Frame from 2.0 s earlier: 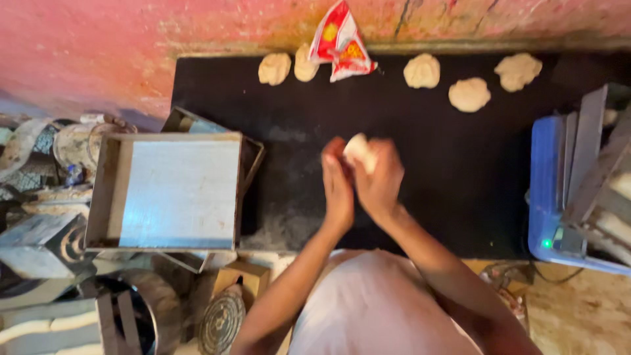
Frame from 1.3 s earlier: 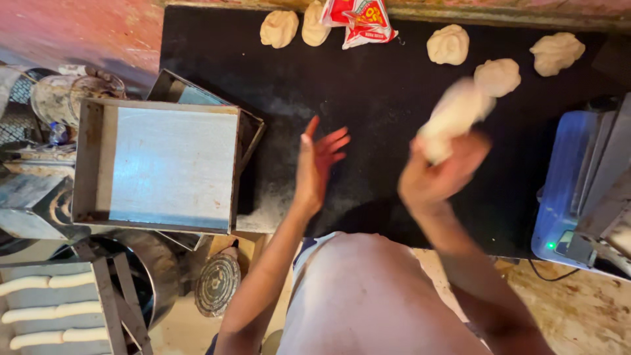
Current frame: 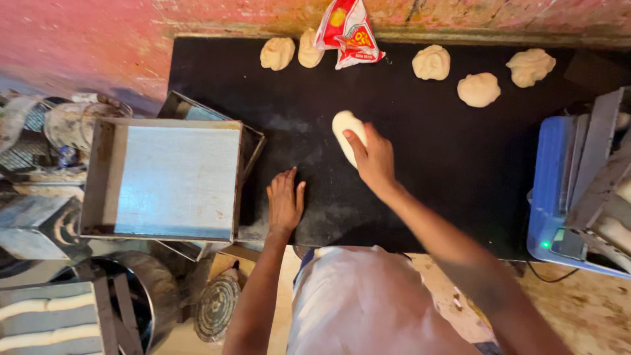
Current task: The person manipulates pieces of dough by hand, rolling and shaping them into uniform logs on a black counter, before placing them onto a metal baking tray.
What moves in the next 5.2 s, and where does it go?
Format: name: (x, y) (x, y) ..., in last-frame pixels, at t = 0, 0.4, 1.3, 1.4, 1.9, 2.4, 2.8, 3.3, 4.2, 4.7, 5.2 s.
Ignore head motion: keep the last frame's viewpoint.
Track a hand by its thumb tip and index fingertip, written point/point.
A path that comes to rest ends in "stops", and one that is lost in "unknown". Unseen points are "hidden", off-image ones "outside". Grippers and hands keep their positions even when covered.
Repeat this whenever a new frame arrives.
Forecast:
pale dough piece: (351, 138) (328, 185) (344, 181) (341, 176) (344, 182) (342, 165) (343, 164) (344, 157) (344, 179) (345, 178) (345, 173)
left hand: (304, 183)/(294, 167) (299, 182)/(290, 166) (351, 149)/(339, 125) (350, 147)/(339, 123) (353, 229)/(344, 189) (359, 212)/(338, 156) (332, 124)/(315, 102) (333, 114)/(313, 99) (343, 145)/(330, 124) (317, 193)/(295, 179) (334, 186)/(332, 174)
right hand: (345, 137)/(356, 137) (317, 149)/(315, 120) (348, 132)/(351, 118) (350, 130)/(355, 115) (352, 227)/(352, 189) (345, 189)/(346, 155) (337, 125)/(343, 103) (341, 120)/(349, 97) (345, 156)/(345, 131) (381, 172)/(387, 167) (356, 173)/(354, 167)

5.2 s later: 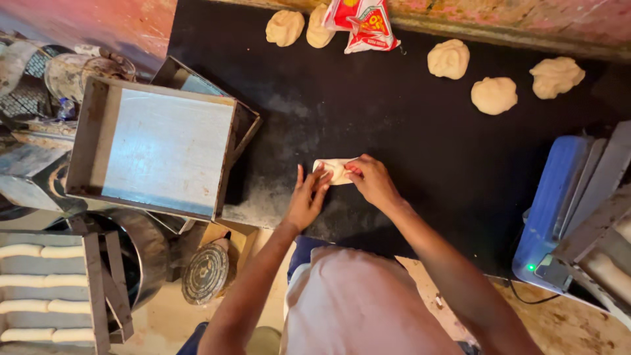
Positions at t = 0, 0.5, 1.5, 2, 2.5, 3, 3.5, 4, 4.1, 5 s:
pale dough piece: (337, 172) (345, 164) (335, 176) (331, 177) (338, 163) (342, 168) (337, 167) (334, 191) (326, 188) (332, 157)
left hand: (324, 184)/(324, 171) (351, 133)/(346, 104) (261, 210)/(237, 188) (286, 198)/(273, 174) (347, 148)/(341, 116) (345, 147)/(343, 136) (340, 205)/(337, 180) (334, 207)/(334, 179) (330, 223)/(329, 192) (334, 189)/(326, 161)
right hand: (348, 173)/(347, 167) (341, 125)/(347, 102) (337, 119)/(374, 95) (335, 140)/(354, 104) (333, 135)/(345, 110) (342, 134)/(344, 119) (328, 215)/(345, 179) (326, 215)/(342, 177) (316, 227)/(338, 185) (346, 118)/(359, 79)

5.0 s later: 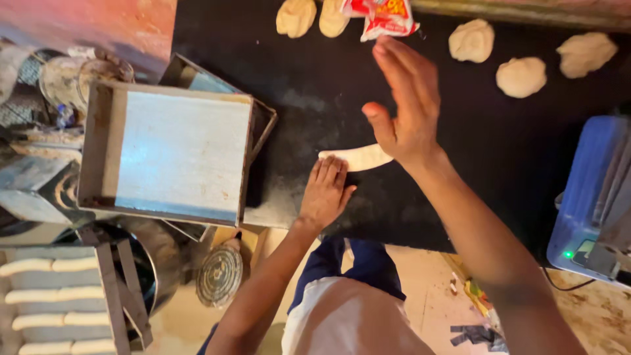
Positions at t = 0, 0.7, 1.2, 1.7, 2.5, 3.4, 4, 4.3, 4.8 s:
pale dough piece: (357, 159) (356, 161) (367, 160) (360, 167) (352, 133) (357, 133) (352, 125) (349, 145) (354, 202)
left hand: (357, 190)/(347, 161) (356, 189)/(347, 161) (359, 144)/(352, 115) (366, 175)/(365, 147) (364, 156)/(357, 103) (362, 142)/(368, 125) (324, 141)/(300, 128) (328, 153)/(302, 146) (332, 208)/(313, 186)
right hand: (379, 118)/(389, 71) (346, 116)/(360, 80) (354, 120)/(360, 87) (346, 201)/(375, 153) (331, 145)/(364, 103) (344, 149)/(367, 98) (329, 99)/(339, 92) (388, 144)/(407, 131) (376, 205)/(391, 184)

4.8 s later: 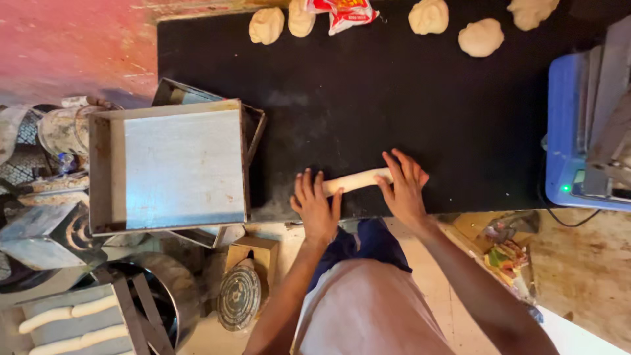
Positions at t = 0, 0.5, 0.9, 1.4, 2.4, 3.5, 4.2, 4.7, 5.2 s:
pale dough piece: (358, 180) (355, 145) (360, 174) (347, 131) (353, 148) (342, 137) (333, 123) (340, 122) (348, 132)
left hand: (339, 190)/(318, 173) (350, 112)/(345, 97) (376, 221)/(348, 177) (363, 174)/(342, 115) (391, 199)/(360, 151) (367, 166)/(327, 119) (345, 138)/(312, 95) (350, 115)/(312, 85) (374, 161)/(342, 124)
right hand: (379, 180)/(388, 157) (340, 119)/(345, 80) (368, 217)/(381, 168) (340, 149)/(350, 102) (363, 188)/(365, 149) (346, 151)/(346, 109) (339, 136)/(324, 103) (342, 108)/(335, 86) (353, 145)/(347, 118)

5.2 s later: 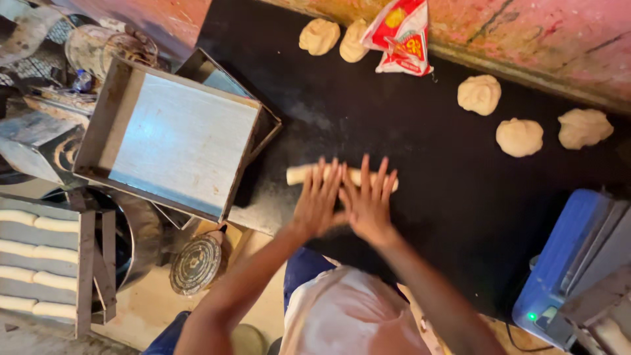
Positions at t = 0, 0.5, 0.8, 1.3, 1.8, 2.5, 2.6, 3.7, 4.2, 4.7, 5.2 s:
pale dough piece: (342, 176) (335, 193) (331, 191) (327, 203) (113, 135) stops
pale dough piece: (319, 36) (319, 36) (319, 36) (319, 36) (319, 36) (319, 36) (319, 36) (324, 165) (336, 160) (356, 174) (347, 180)
left hand: (354, 216)/(338, 168) (319, 227)/(306, 190) (297, 191)/(283, 167) (293, 224)/(284, 199) (90, 181)/(68, 173) (172, 151)/(166, 134) (270, 103)/(266, 80) (289, 194)/(295, 186) (311, 182)/(316, 165) (317, 156)/(349, 158) (291, 191)/(284, 166)
right hand: (340, 193)/(345, 167) (351, 247)/(358, 216) (367, 210)/(377, 189) (349, 196)/(346, 184) (117, 105)/(104, 103) (327, 149)/(333, 137) (350, 157)/(361, 142) (313, 171)/(326, 156) (330, 164)/(341, 164) (368, 156)/(358, 165) (338, 172)/(344, 163)

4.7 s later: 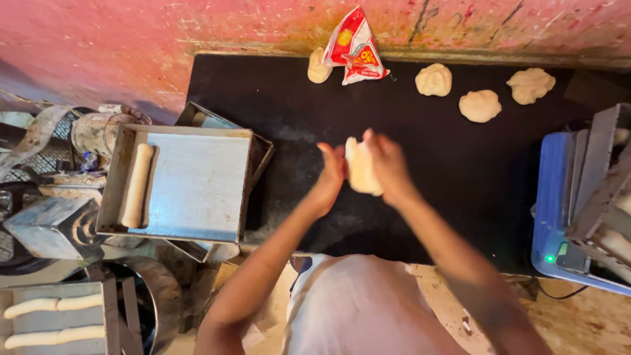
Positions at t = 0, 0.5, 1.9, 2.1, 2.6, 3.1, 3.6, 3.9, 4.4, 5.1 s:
pale dough piece: (363, 167) (355, 180) (364, 160) (355, 178) (358, 164) (348, 187) (356, 198) (353, 203) (355, 201) (351, 188)
left hand: (326, 145)/(354, 143) (309, 194)/(297, 174) (305, 199)/(295, 181) (304, 198)/(294, 181) (306, 201)/(295, 183) (304, 192)/(293, 175) (354, 155)/(347, 135) (358, 164)/(346, 143) (364, 247)/(358, 202) (359, 207)/(351, 179)
right hand: (370, 133)/(363, 146) (347, 167)/(349, 159) (356, 156)/(358, 145) (339, 179)/(351, 164) (341, 155)/(359, 159) (345, 134)/(345, 112) (368, 145)/(373, 132) (358, 153)/(361, 138) (359, 242)/(365, 200) (368, 149)/(363, 126)

